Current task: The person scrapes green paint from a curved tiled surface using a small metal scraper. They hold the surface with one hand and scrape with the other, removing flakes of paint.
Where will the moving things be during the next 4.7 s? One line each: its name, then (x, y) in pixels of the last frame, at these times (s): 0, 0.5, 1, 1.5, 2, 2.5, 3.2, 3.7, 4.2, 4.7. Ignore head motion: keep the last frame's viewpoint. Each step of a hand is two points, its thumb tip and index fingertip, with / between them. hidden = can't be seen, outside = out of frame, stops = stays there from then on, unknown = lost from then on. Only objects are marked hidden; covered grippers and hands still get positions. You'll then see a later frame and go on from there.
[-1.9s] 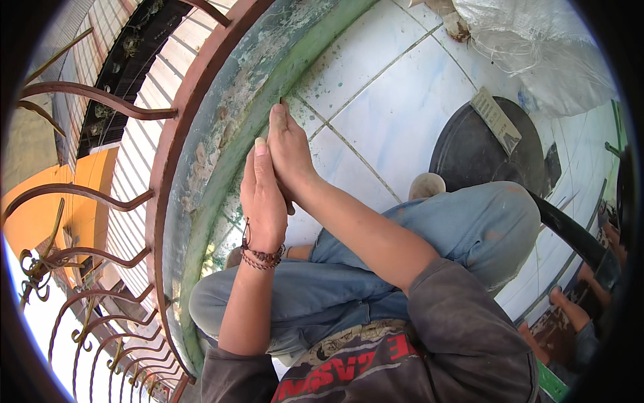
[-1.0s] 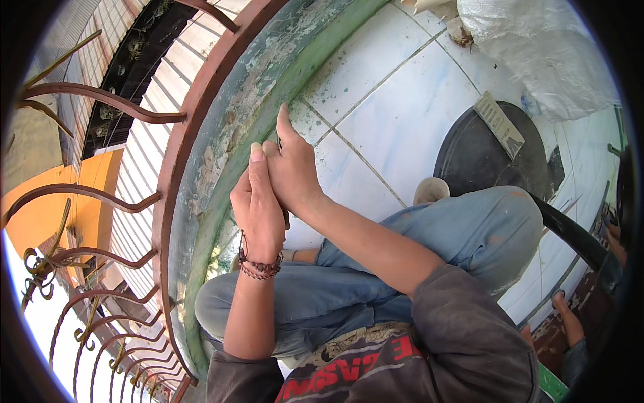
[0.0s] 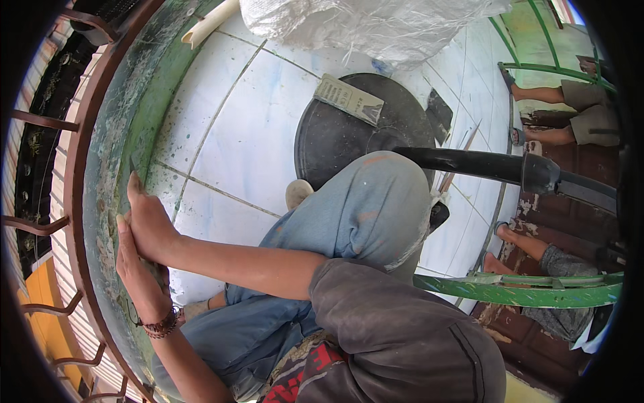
metal paint scraper with pale green handle: (138, 201) (150, 204) (145, 206) (147, 197) (147, 202) (146, 205) (146, 200) (149, 193) (153, 199) (155, 212)
left hand: (117, 222)/(135, 210) (126, 207)/(148, 208) (134, 215)/(156, 218) (134, 203)/(156, 214) (132, 209)/(157, 220) (127, 216)/(153, 224) (131, 210)/(156, 220) (133, 201)/(153, 211) (135, 202)/(156, 216) (121, 210)/(153, 208)
right hand: (132, 215)/(141, 172) (137, 205)/(148, 166) (135, 203)/(146, 169) (139, 186)/(146, 197) (137, 194)/(145, 188) (135, 211)/(146, 180) (138, 205)/(148, 167) (136, 201)/(151, 164) (139, 202)/(150, 188) (148, 197)/(140, 188)

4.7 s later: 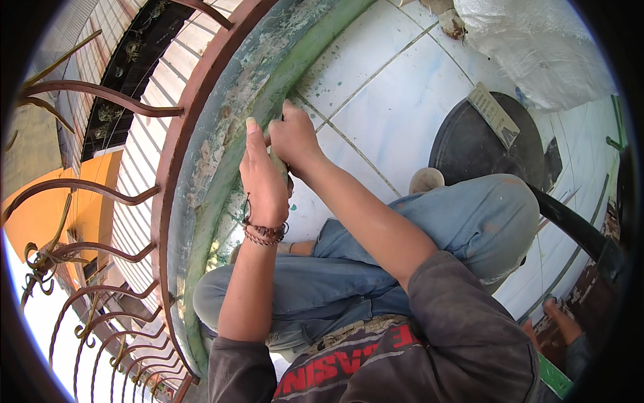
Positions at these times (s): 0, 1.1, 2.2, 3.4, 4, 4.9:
metal paint scraper with pale green handle: (279, 143) (283, 125) (268, 114) (300, 92) (301, 90) (318, 91)
left hand: (247, 128)/(278, 138) (196, 107)/(162, 119) (204, 102)/(180, 101) stops
right hand: (274, 126)/(267, 116) (291, 95)/(276, 107) (267, 95)/(267, 101) (289, 74)/(282, 99) (281, 77)/(277, 93) (315, 67)/(307, 78)

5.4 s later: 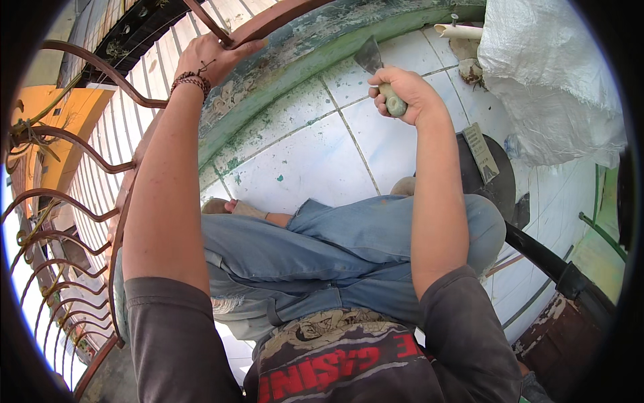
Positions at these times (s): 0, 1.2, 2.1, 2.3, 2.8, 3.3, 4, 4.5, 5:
metal paint scraper with pale green handle: (381, 81) (392, 48) (386, 56) (378, 53) (381, 45) (385, 43) (381, 52) (381, 51) (375, 51)
right hand: (376, 77)/(375, 82) (396, 53)/(403, 61) (388, 60)/(385, 50) (385, 51)/(384, 54) (390, 50)/(389, 55) (396, 46)/(393, 50) (398, 50)/(394, 56) (392, 50)/(388, 52) (385, 59)/(380, 52)

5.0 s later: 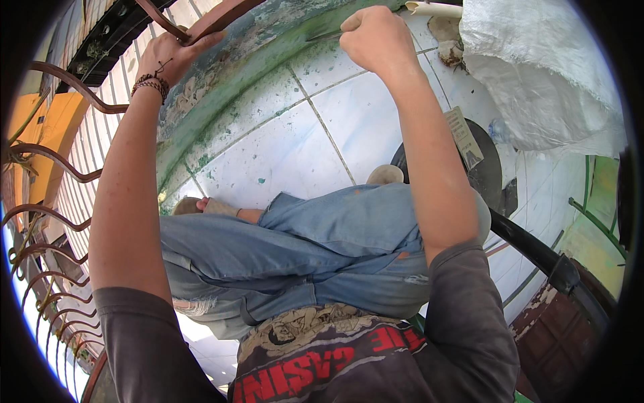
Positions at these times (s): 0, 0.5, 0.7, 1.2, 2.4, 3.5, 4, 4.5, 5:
metal paint scraper with pale green handle: (342, 33) (349, 30) (345, 35) (345, 43) (348, 39) (343, 42) (332, 48) (322, 57) (301, 56)
right hand: (352, 41)/(348, 34) (357, 43)/(349, 30) (352, 43)/(345, 31) (353, 51)/(357, 55) (342, 28)/(346, 33) (336, 33)/(343, 35) (322, 40)/(330, 39) (307, 49)/(316, 45) (289, 57)/(286, 50)

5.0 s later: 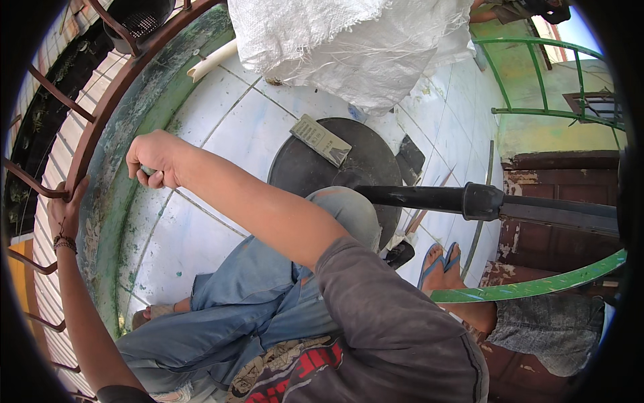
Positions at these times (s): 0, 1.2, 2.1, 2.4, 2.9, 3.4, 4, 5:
metal paint scraper with pale green handle: (144, 166) (152, 179) (144, 195) (139, 197) (143, 185) (144, 185) (146, 188) (148, 189)
right hand: (135, 173)/(133, 167) (143, 173)/(148, 165) (136, 195)/(135, 192) (132, 195)/(133, 192) (131, 184)/(132, 185) (130, 184)/(131, 185) (131, 187)/(132, 189) (133, 188)/(135, 191)

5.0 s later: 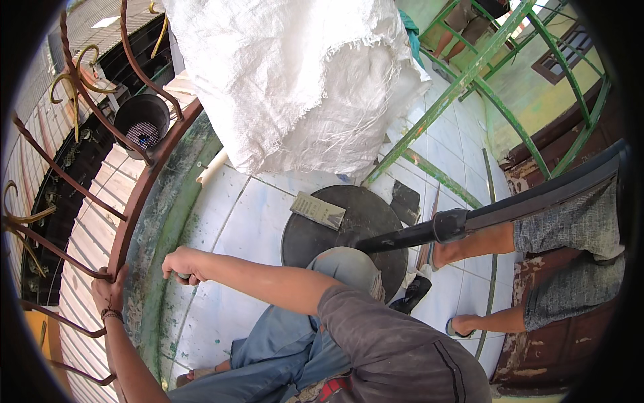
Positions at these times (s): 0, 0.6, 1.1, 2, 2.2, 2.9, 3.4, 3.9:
right hand: (168, 272)/(169, 274) (169, 274)/(171, 274) (167, 273)/(170, 274) (164, 266)/(167, 268) (180, 271)/(187, 272) (171, 290)/(184, 268) (172, 289)/(182, 261) (172, 296)/(181, 265)

